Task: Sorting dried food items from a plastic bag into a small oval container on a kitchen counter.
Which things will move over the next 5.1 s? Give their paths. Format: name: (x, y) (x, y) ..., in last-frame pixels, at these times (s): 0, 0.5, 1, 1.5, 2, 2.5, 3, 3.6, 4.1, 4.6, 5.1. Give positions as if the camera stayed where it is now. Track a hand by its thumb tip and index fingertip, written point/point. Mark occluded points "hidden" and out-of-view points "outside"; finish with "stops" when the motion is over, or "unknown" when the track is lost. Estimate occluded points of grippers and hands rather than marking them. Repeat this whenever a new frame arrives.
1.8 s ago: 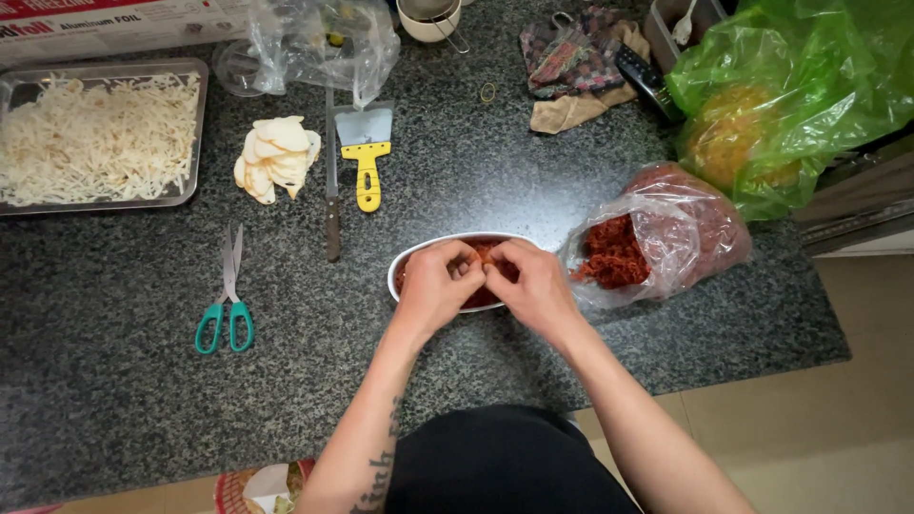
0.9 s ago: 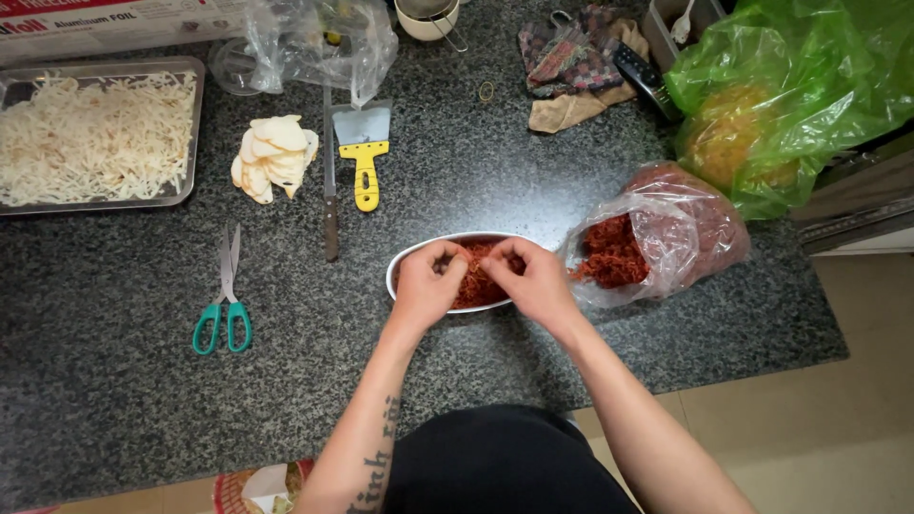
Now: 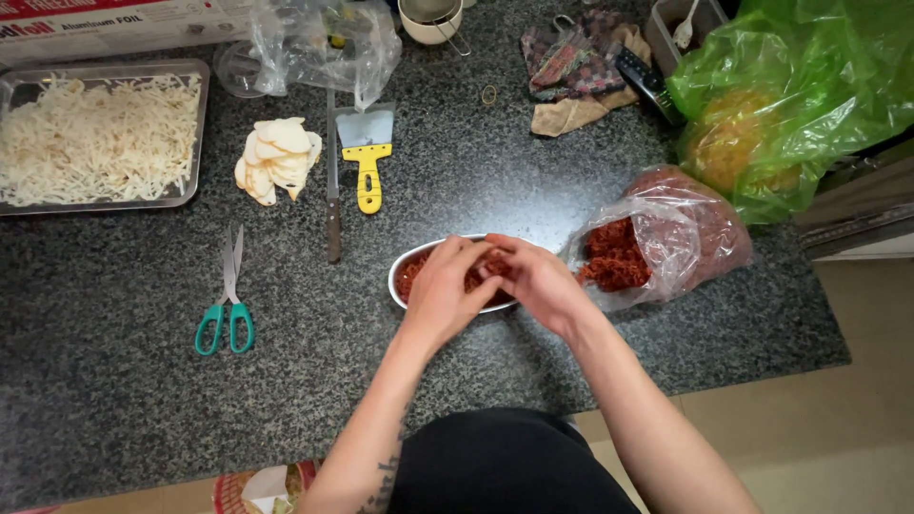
left hand: (498, 285)/(492, 253) (478, 266)/(478, 263) (468, 268)/(471, 262) (468, 262)/(477, 252) (468, 262)/(470, 251) (468, 264)/(466, 261) (476, 274)/(474, 264) (475, 271)/(474, 266) (478, 278)/(476, 272) (471, 274)/(472, 267) (477, 274)/(476, 264)
right hand: (507, 258)/(487, 235) (496, 263)/(486, 245) (495, 253)/(488, 249) (486, 266)/(484, 265) (492, 258)/(490, 258) (489, 267)/(484, 268) (490, 266)/(488, 262) (485, 272)/(485, 263) (485, 274)/(491, 271) (499, 263)/(500, 263) (497, 260)/(493, 265)

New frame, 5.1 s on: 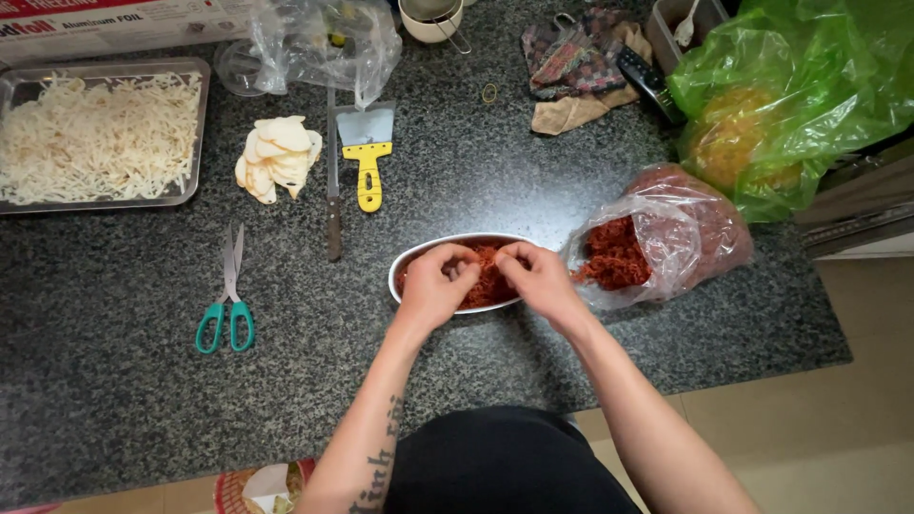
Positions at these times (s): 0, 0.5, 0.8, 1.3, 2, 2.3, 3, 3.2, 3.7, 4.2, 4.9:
left hand: (477, 274)/(476, 264) (467, 258)/(470, 252) (473, 261)/(476, 255) (453, 273)/(463, 263) (472, 276)/(465, 280) (488, 283)/(490, 265) (476, 271)/(473, 272) (482, 275)/(488, 254) (476, 268)/(479, 260) (455, 260)/(457, 258) (462, 258)/(461, 260)
right hand: (497, 259)/(493, 265) (489, 265)/(485, 265) (487, 266)/(484, 264) (497, 266)/(501, 264) (512, 255)/(492, 239) (502, 273)/(488, 239) (497, 272)/(493, 244) (489, 271)/(487, 247) (490, 271)/(483, 250) (494, 267)/(487, 254) (495, 257)/(485, 265)

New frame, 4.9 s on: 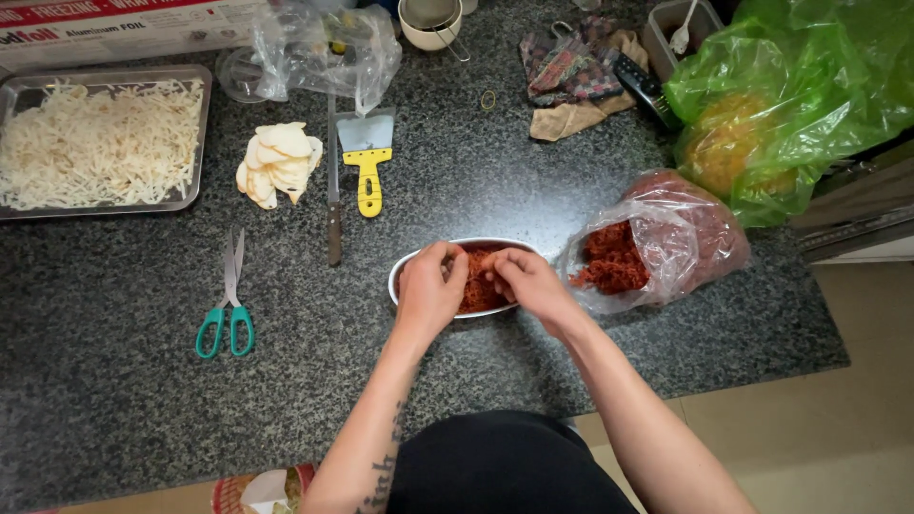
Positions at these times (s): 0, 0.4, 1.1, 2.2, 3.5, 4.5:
left hand: (464, 261)/(463, 263) (466, 260)/(465, 263) (475, 279)/(473, 260) (485, 282)/(486, 261) (469, 270)/(482, 259) (474, 269)/(473, 265)
right hand: (497, 260)/(487, 268) (481, 272)/(481, 272) (490, 265)/(489, 265) (500, 267)/(488, 250) (486, 269)/(481, 271) (493, 259)/(489, 271)

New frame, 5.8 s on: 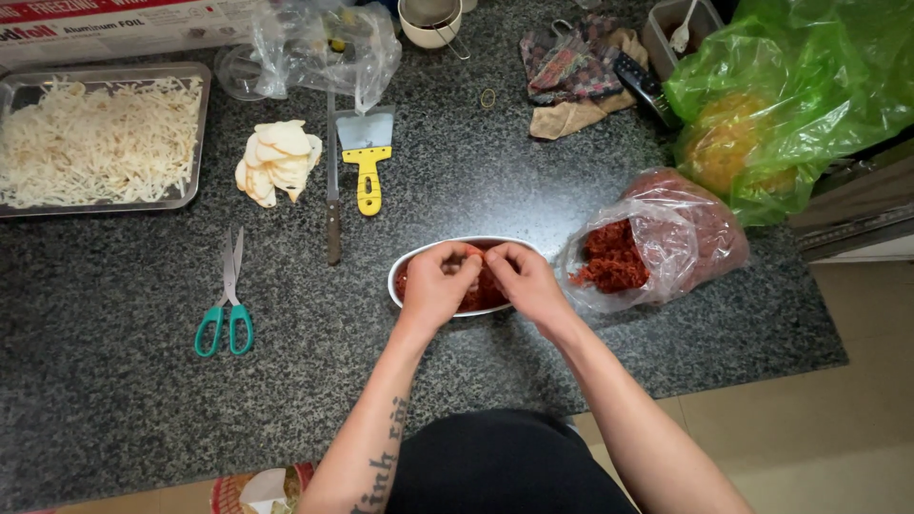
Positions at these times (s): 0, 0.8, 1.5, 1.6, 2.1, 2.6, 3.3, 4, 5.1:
left hand: (478, 263)/(479, 256) (477, 264)/(477, 259) (483, 271)/(480, 268) (475, 263)/(474, 260) (462, 269)/(470, 265) (482, 277)/(481, 264) (468, 267)/(479, 252) (465, 261)/(467, 263) (461, 275)/(468, 266)
right hand: (490, 255)/(483, 267) (485, 262)/(481, 268) (493, 264)/(489, 269) (493, 264)/(489, 267) (497, 267)/(495, 259) (514, 260)/(495, 240) (487, 265)/(482, 250) (496, 262)/(492, 267) (507, 276)/(497, 258)

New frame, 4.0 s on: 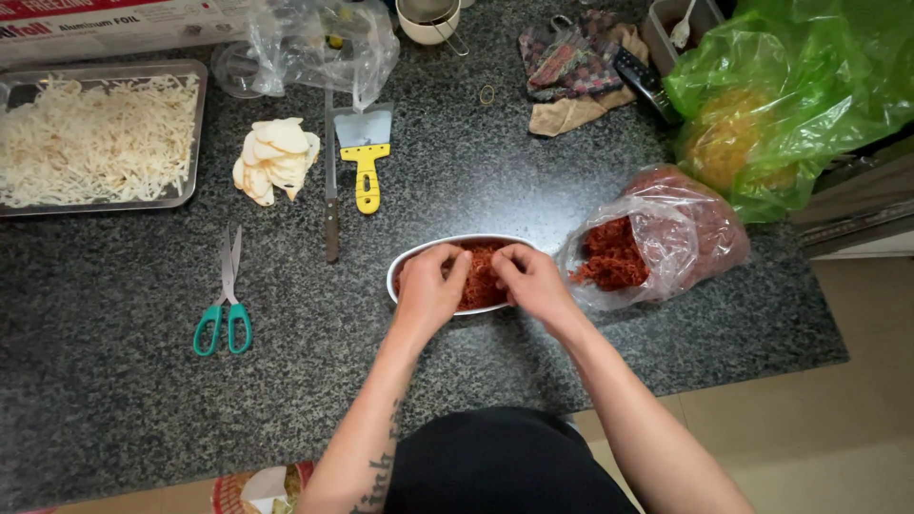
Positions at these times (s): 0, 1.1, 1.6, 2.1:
left hand: (465, 260)/(467, 261) (461, 273)/(468, 264) (493, 281)/(495, 265) (481, 275)/(483, 259)
right hand: (497, 260)/(492, 265) (508, 274)/(497, 256) (504, 265)/(491, 237) (491, 267)/(484, 247)

